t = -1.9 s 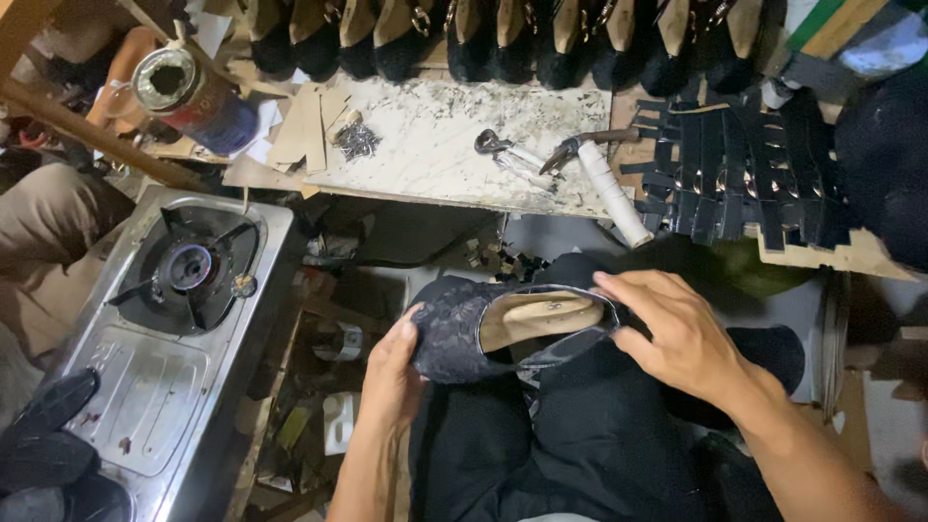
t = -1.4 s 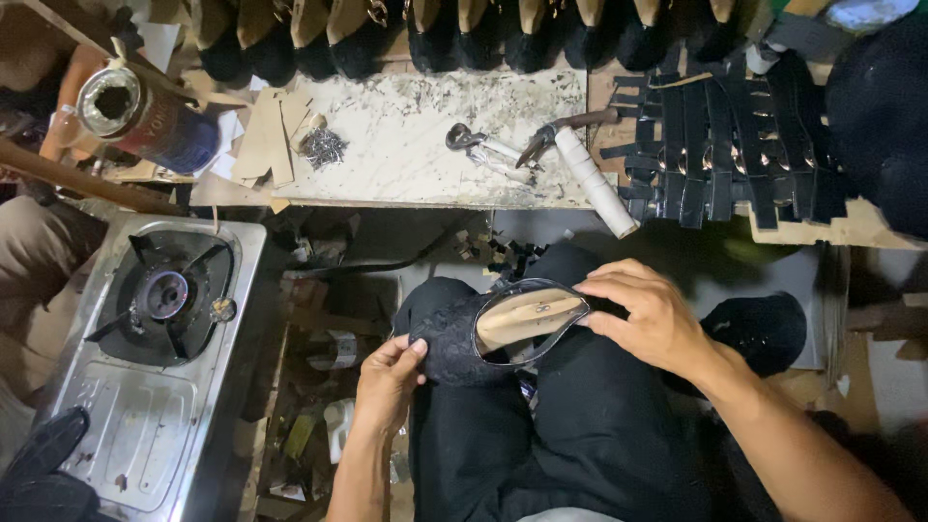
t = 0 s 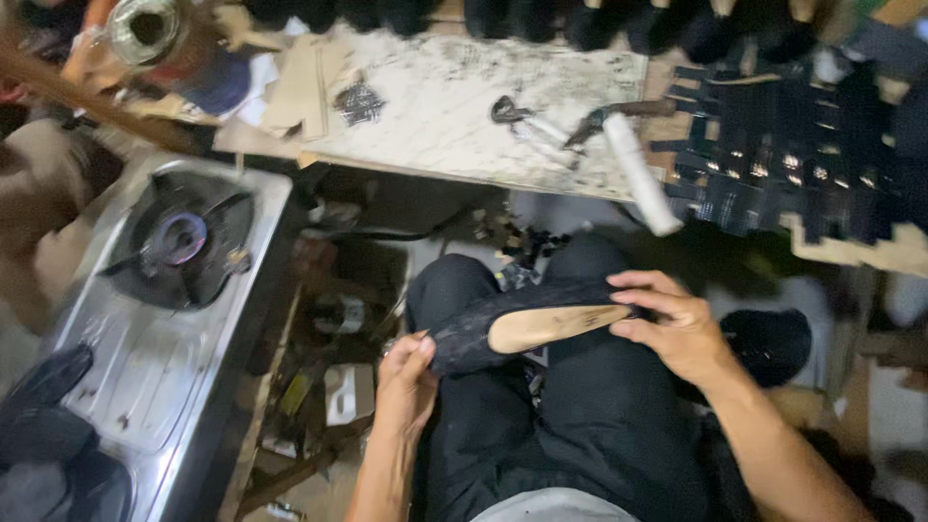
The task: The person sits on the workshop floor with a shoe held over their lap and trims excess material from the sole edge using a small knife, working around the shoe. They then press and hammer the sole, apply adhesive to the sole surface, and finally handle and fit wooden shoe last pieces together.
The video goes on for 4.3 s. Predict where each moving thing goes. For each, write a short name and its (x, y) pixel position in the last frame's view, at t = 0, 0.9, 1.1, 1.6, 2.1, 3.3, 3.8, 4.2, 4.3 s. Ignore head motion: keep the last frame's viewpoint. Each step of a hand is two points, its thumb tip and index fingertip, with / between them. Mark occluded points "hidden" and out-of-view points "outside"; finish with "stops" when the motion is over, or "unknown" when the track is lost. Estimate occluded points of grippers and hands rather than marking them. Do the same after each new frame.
wooden shoe last: (536, 329) (555, 416) (539, 416) (561, 401) (584, 387) (624, 364) (587, 417) (476, 337) (477, 341)
black lace shoe upper: (519, 325) (572, 403) (564, 406) (562, 391) (576, 379) (596, 388) (589, 408) (471, 340) (472, 343)
left hand: (428, 343)/(426, 349) (438, 377)/(446, 377) (437, 377)/(454, 364) (434, 384)/(442, 386) (453, 383)/(458, 382) (525, 405)/(527, 417) (579, 406)/(583, 346) (392, 291)/(405, 280) (399, 294)/(410, 284)
right hand: (618, 333)/(612, 301) (719, 495)/(664, 408) outside/(666, 432) (685, 432)/(669, 369) (724, 401)/(686, 343) (578, 437)/(579, 402) (596, 409)/(596, 356) (585, 400)/(559, 349) (566, 410)/(559, 356)

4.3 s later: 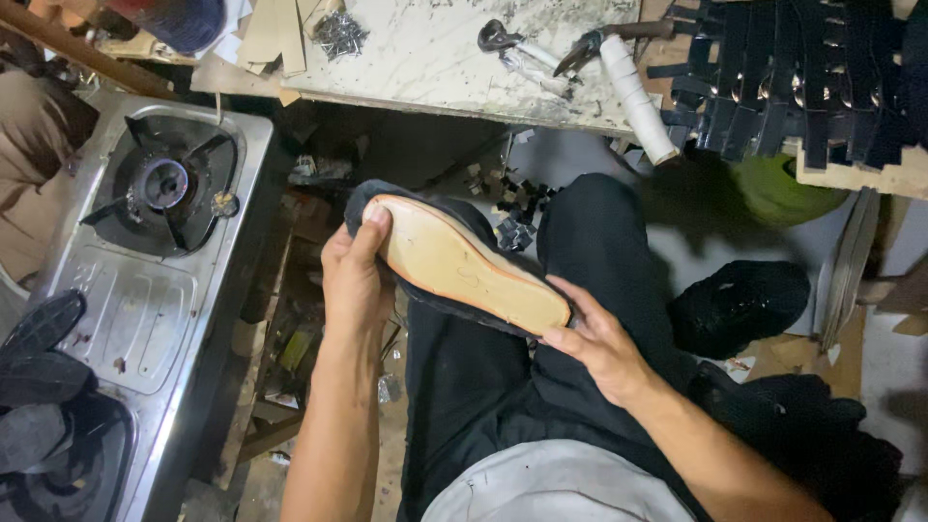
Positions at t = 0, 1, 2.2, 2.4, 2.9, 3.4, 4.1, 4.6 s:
wooden shoe last: (464, 268) (478, 307) (479, 308) (481, 310) (481, 308) (503, 336) (471, 316) (485, 321)
black lace shoe upper: (458, 268) (472, 307) (474, 308) (476, 310) (477, 308) (509, 333) (481, 311) (491, 318)
pincers with white-wrapped handles: (521, 52) (521, 52) (521, 52) (521, 52) (521, 52) (521, 52) (499, 14) (545, 257)
left hand: (381, 213)/(393, 206) (404, 241)/(414, 238) (399, 257)/(409, 247) (399, 259)/(411, 249) (404, 262)/(414, 248) (494, 282)/(500, 268) (463, 267)/(475, 248) (486, 272)/(490, 248)
right hand: (554, 333)/(549, 285) (573, 372)/(562, 346) (581, 365)/(577, 333) (582, 363)/(581, 332) (586, 348)/(581, 325) (581, 255)/(581, 235) (473, 18)/outside (548, 271)/(541, 273)

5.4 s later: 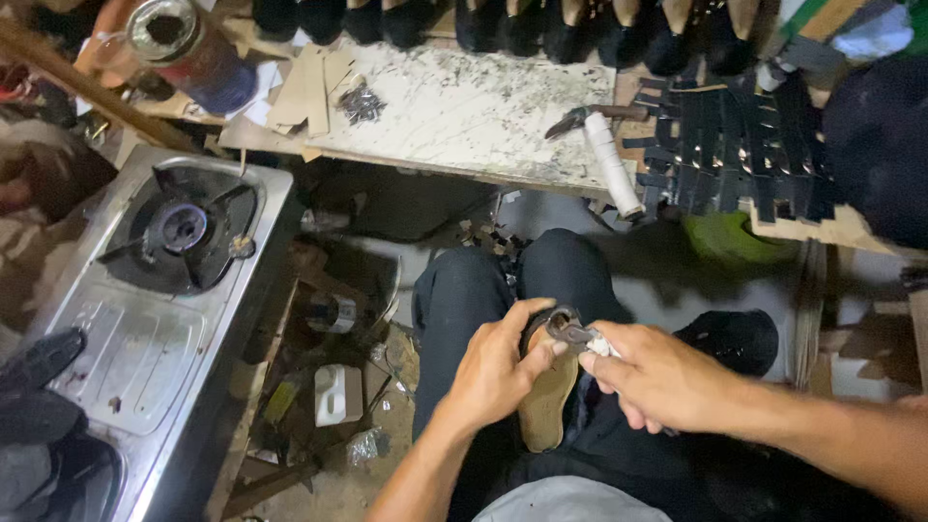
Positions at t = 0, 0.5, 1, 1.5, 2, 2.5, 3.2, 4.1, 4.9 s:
wooden shoe last: (547, 391) (538, 385) (536, 398) (536, 396) (518, 380) (523, 349) (526, 317) (530, 442) (531, 445)
black lace shoe upper: (558, 389) (548, 379) (545, 392) (542, 391) (528, 373) (525, 343) (520, 332) (529, 407) (528, 407)
pincers with white-wrapped handles: (592, 342) (585, 357) (575, 383) (565, 364) (585, 429) (620, 452) stops
left hand: (555, 347)/(550, 306) (538, 352)/(548, 306) (534, 338)/(531, 330) (525, 362)/(531, 313) (494, 355)/(501, 304) (453, 316)/(441, 261) (471, 309)/(480, 289) (500, 415)/(510, 363) (492, 414)/(505, 373)
right hand: (581, 358)/(607, 381) (581, 374)/(599, 389) (574, 397)/(586, 410) (571, 384)/(584, 382) (596, 448)/(607, 444) (612, 364)/(579, 361) (579, 374)/(610, 342) (589, 410)/(576, 384) (576, 385)/(577, 380)

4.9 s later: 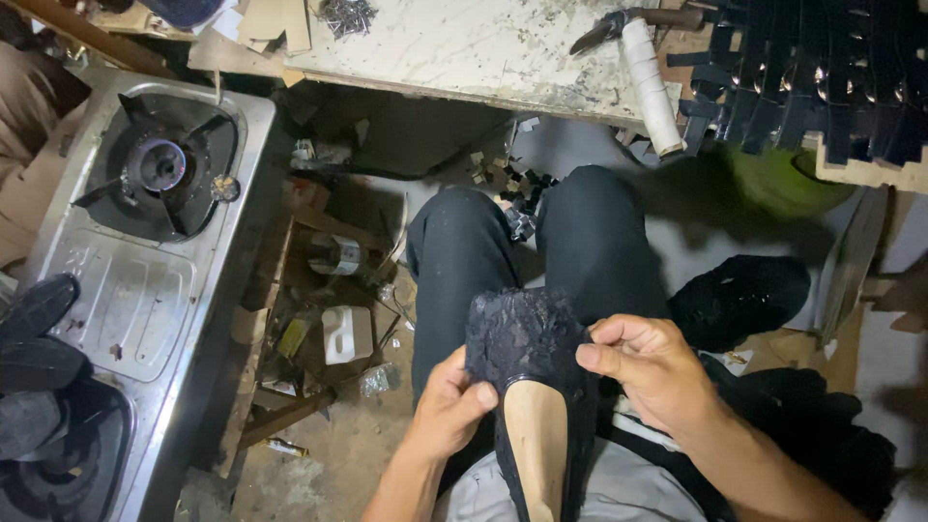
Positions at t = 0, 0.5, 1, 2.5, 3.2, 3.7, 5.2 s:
wooden shoe last: (534, 421) (523, 423) (538, 390) (526, 286) (543, 265) (534, 276) (534, 248)
black lace shoe upper: (532, 380) (521, 384) (521, 368) (523, 282) (542, 261) (535, 272) (527, 237)
pincers with white-wrapped handles: (641, 431) (641, 431) (641, 431) (618, 268) (628, 255) (626, 264) (554, 329)
left hand: (491, 391)/(508, 342) (471, 369)/(503, 341) (464, 326)/(563, 331) (576, 300)/(561, 275) (590, 289)/(580, 257) (578, 299)/(569, 270) (477, 298)/(466, 267)
right hand: (588, 356)/(589, 350) (572, 359)/(579, 355) (562, 313)/(559, 314) (626, 274)/(625, 278) (637, 283)/(646, 278) (620, 281)/(642, 273) (547, 346)/(547, 358)

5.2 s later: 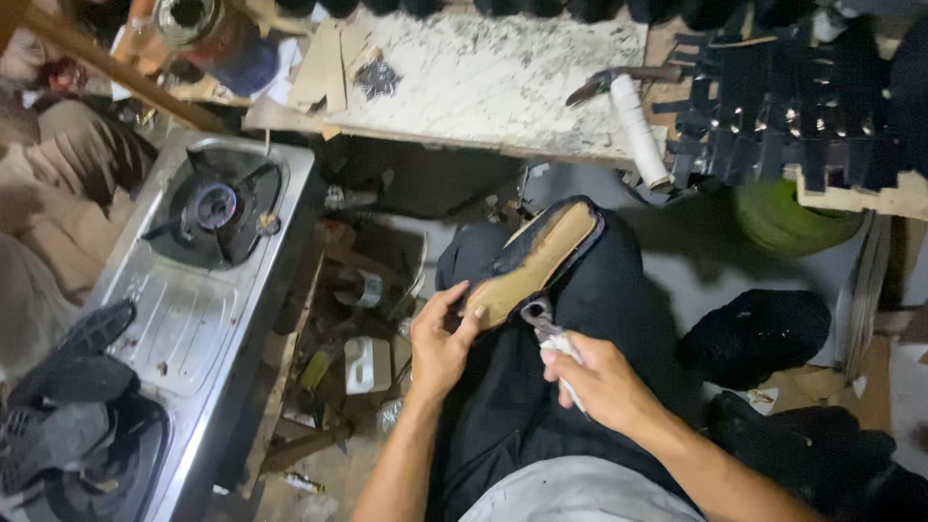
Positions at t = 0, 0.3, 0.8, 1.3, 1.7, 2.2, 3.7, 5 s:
wooden shoe last: (534, 265) (525, 270) (509, 270) (512, 265) (520, 268) (510, 259) (521, 277) (525, 307)
black lace shoe upper: (528, 255) (521, 260) (521, 274) (528, 269) (532, 269) (525, 260) (521, 265) (495, 288)
pincers with white-wrapped handles: (555, 341) (517, 340) (519, 350) (525, 345) (539, 340) (533, 330) (559, 334) (626, 390)
left hand: (484, 310)/(474, 283) (477, 320)/(468, 295) (478, 336)/(474, 311) (488, 318)/(485, 286) (498, 325)/(493, 288) (487, 311)/(485, 277) (487, 314)/(483, 277) (448, 297)/(467, 271)
right hand: (549, 356)/(551, 370) (515, 351)/(507, 341) (518, 361)/(509, 324) (532, 366)/(531, 332) (541, 353)/(528, 338) (529, 336)/(526, 308) (537, 327)/(534, 315) (585, 374)/(600, 342)

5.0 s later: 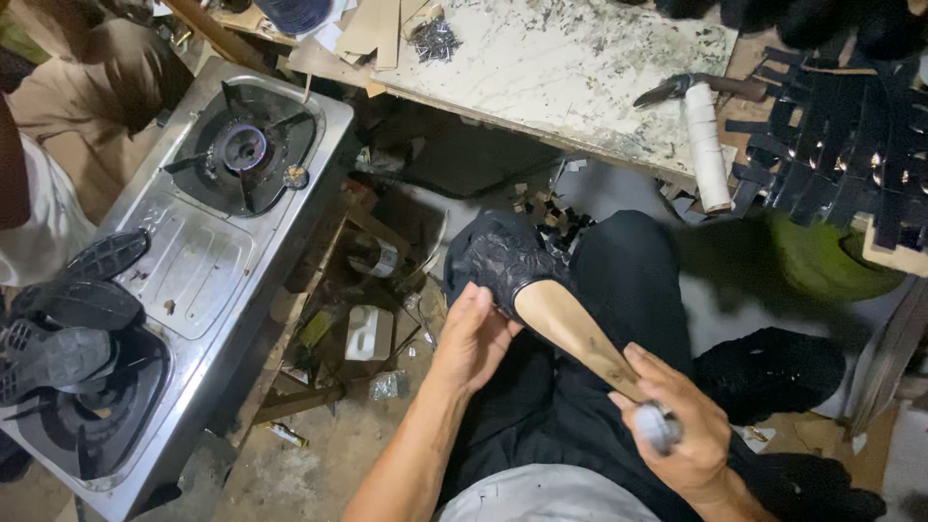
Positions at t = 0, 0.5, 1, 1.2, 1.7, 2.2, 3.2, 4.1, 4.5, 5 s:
wooden shoe last: (563, 319) (587, 306) (543, 346) (589, 356) (626, 352) (613, 359) (619, 367) (619, 371) (624, 366) (626, 373)
black lace shoe upper: (534, 293) (565, 314) (546, 342) (586, 352) (625, 346) (603, 357) (617, 363) (618, 366) (618, 361) (625, 367)
pincers with white-wrapped handles: (657, 426) (725, 391) (642, 355) (647, 348) (675, 335) (669, 346) (691, 347) (686, 346) (670, 349) (687, 351)
left hand: (482, 293)/(505, 269) (476, 278)/(503, 263) (553, 325)/(526, 261) (605, 337)/(581, 267) (644, 341)/(633, 263) (630, 313)/(636, 270) (652, 316)/(648, 271) (653, 311)/(654, 272) (654, 294)/(657, 269) (660, 299)/(663, 270)
right hand: (613, 399)/(638, 371) (661, 379)/(695, 354) (632, 371)/(623, 373) (654, 374)/(633, 342) (708, 359)/(672, 306) (679, 371)/(674, 324) (696, 371)/(686, 324) (691, 373)/(698, 316) (665, 368)/(679, 321) (686, 373)/(689, 317)

